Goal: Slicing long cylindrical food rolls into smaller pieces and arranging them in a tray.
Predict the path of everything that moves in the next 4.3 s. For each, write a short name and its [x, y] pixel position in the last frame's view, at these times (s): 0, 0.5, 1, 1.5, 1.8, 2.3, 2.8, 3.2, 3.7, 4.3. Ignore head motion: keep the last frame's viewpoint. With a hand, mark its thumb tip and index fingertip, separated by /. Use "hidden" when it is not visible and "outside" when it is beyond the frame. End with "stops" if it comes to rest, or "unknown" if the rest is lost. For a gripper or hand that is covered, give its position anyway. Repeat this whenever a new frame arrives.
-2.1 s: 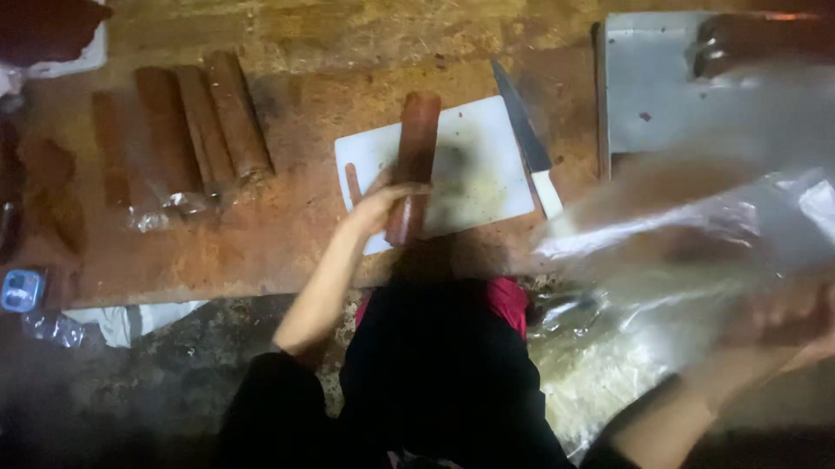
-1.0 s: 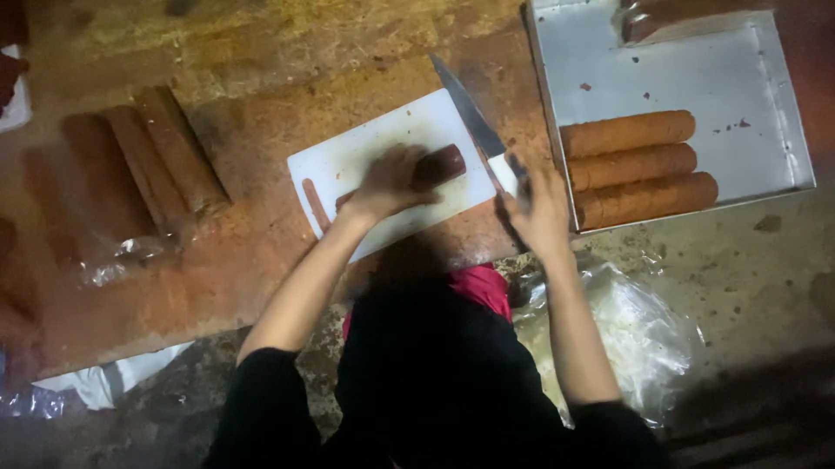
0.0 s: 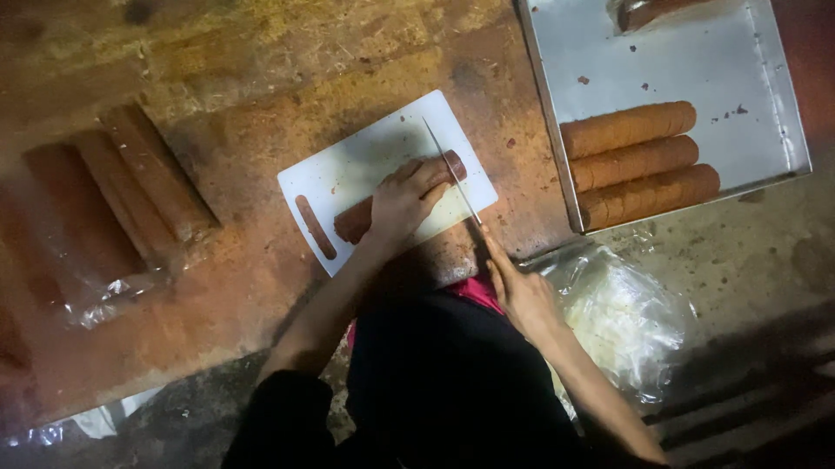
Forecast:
white-handled kitchen knife: [466, 201] [436, 155] [469, 222] [417, 158] [443, 213] [430, 221] [430, 218] [442, 262] [389, 173] [426, 255]
left hand: [447, 183]/[443, 173] [442, 182]/[438, 163] [427, 192]/[422, 177] [432, 190]/[429, 171] [428, 191]/[418, 175] [421, 200]/[414, 183] [425, 194]/[416, 183] [405, 210]/[397, 186] [404, 207]/[400, 195] [395, 214]/[386, 193]
right hand: [488, 268]/[480, 233] [457, 227]/[452, 183] [497, 300]/[487, 258] [434, 215]/[425, 174] [463, 275]/[457, 234] [455, 284]/[448, 242] [447, 279]/[443, 236] [468, 329]/[459, 281] [403, 231]/[398, 191] [460, 331]/[451, 284]

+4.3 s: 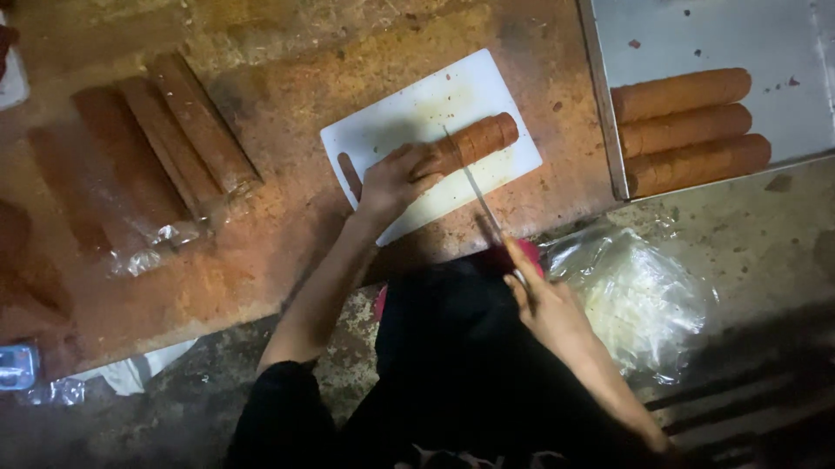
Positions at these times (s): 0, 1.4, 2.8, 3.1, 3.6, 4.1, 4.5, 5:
white-handled kitchen knife: [485, 208] [433, 181] [408, 172] [457, 245] [430, 223] [422, 212] [543, 152] [537, 96]
left hand: [445, 172]/[436, 152] [435, 185]/[423, 175] [420, 188]/[403, 166] [412, 210]/[395, 175] [403, 198]/[398, 185] [404, 190]/[393, 173] [409, 202]/[390, 164] [420, 202]/[410, 154]
right hand: [511, 289]/[503, 242] [455, 249]/[448, 205] [429, 231]/[421, 189] [487, 312]/[479, 264] [464, 294]/[448, 249] [441, 267]/[431, 228] [541, 239]/[551, 201] [478, 173]/[478, 127]

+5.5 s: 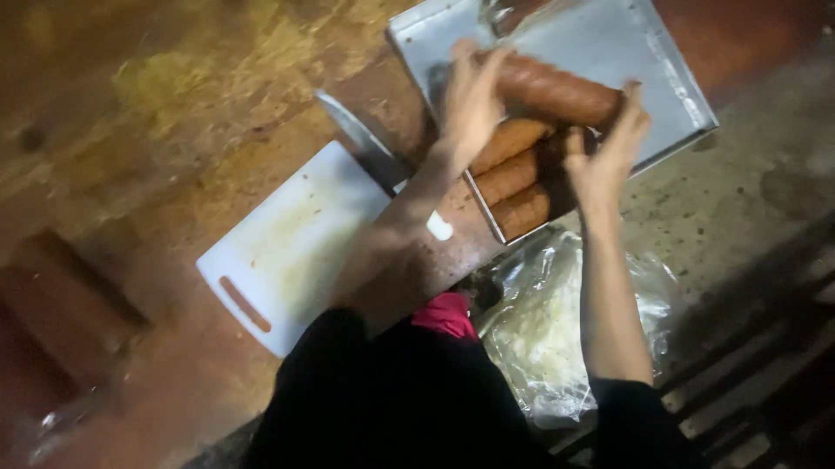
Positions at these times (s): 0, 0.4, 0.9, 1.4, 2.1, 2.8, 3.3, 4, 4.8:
white-handled kitchen knife: [385, 165] [385, 165] [385, 165] [385, 165] [385, 165] [385, 165] [385, 165] [388, 177] [375, 234]
brown food roll: [555, 91] [612, 115] stops
brown food roll: [86, 289] [86, 289] [86, 289] [84, 274] [251, 299] [304, 262] [311, 259] [315, 243] [306, 248]
clear plastic wrapper: [94, 298] [94, 298] [94, 298] [94, 283] [264, 307] [619, 209] [595, 320] hidden hidden
left hand: [485, 106]/[505, 56] [594, 82]/[609, 76] [396, 141]/[380, 87] [121, 268]/[29, 255] [250, 279]/[221, 270] [328, 268]/[304, 226] [336, 261]/[308, 231] [356, 230]/[334, 205] [348, 221]/[341, 200]
right hand: [571, 139]/[621, 87] [642, 160]/[651, 151] [626, 236]/[661, 219] [390, 307]/[385, 302] [282, 286]/[279, 253] [655, 286]/[647, 274] unknown

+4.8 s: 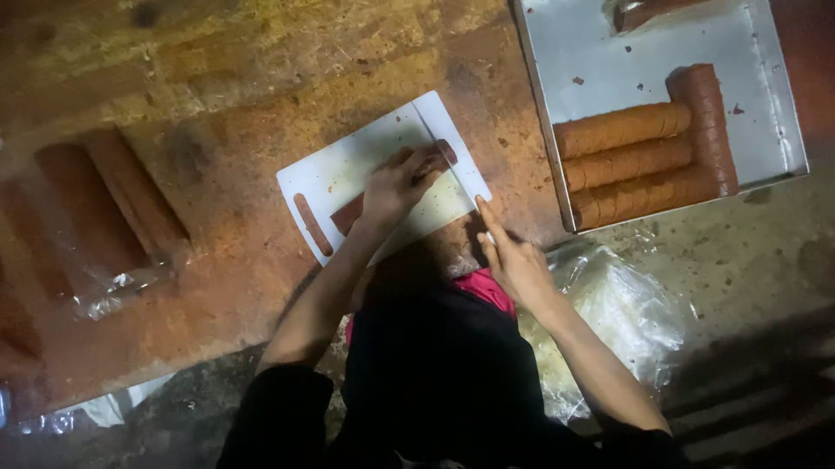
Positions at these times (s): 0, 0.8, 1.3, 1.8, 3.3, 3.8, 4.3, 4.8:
white-handled kitchen knife: [465, 190] [455, 195] [468, 209] [422, 164] [426, 198] [425, 223] [384, 170] [434, 247]
brown food roll: [393, 188] [392, 182] [390, 196] [383, 186] [386, 190] [380, 195] stops
left hand: [434, 173]/[435, 152] [440, 169]/[432, 152] [424, 180]/[420, 161] [426, 183]/[420, 166] [418, 185]/[408, 169] [404, 197]/[398, 179] [404, 195]/[392, 186] [391, 205]/[385, 180]
right hand: [483, 242]/[478, 200] [466, 245]/[459, 207] [490, 267]/[478, 228] [441, 221]/[432, 184] [436, 246]/[430, 208] [450, 285]/[446, 248] [400, 221]/[390, 184] [461, 316]/[451, 269]

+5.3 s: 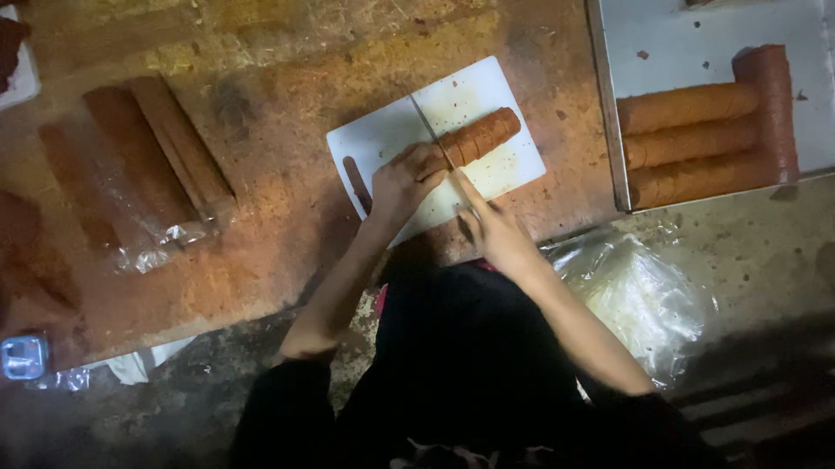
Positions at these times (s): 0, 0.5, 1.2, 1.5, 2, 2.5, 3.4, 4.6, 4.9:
white-handled kitchen knife: [447, 159] [476, 223] [446, 186] [421, 154] [466, 231] [402, 157] [421, 210] [555, 101] [561, 90]
left hand: [446, 169]/[439, 157] [450, 174]/[436, 153] [434, 183]/[423, 164] [439, 183]/[419, 167] [423, 196]/[410, 170] [423, 197]/[410, 172] [411, 202]/[401, 185] [437, 199]/[413, 163] [439, 209]/[416, 153]
right hand: [464, 219]/[457, 180] [492, 280]/[487, 239] [464, 250]/[456, 210] [438, 218]/[430, 173] [491, 306]/[480, 260] [420, 221]/[412, 178] [441, 273]/[430, 230] [553, 149]/[566, 116] [502, 160]/[497, 112]

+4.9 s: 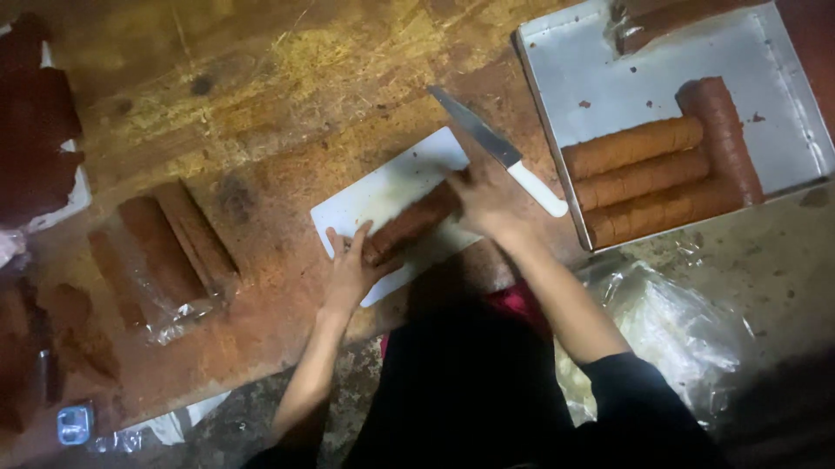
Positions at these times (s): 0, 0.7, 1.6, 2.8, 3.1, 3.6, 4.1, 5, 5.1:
brown food roll: [727, 141] [801, 82] [755, 127] stops
brown food roll: [416, 219] [721, 137] stops
brown food roll: [685, 20] [685, 20] [675, 17] [360, 255] [387, 237] [397, 222] [398, 227] [409, 213] [409, 214]
clear plastic wrapper: [675, 25] [675, 25] [660, 22] [407, 206] [629, 199] [614, 271] [598, 343] hidden hidden
left hand: [400, 268]/[375, 221] [720, 76]/[786, 26] [672, 31]/[689, 4] [380, 240]/[365, 226] [403, 239]/[401, 217] [422, 228]/[395, 200] [423, 234]/[403, 204] [431, 225]/[416, 196] [432, 224]/[415, 195]
right hand: [457, 217]/[445, 176] [817, 142]/outside [647, 334]/[667, 325] [449, 193]/[448, 194] [762, 254]/[723, 265] unknown

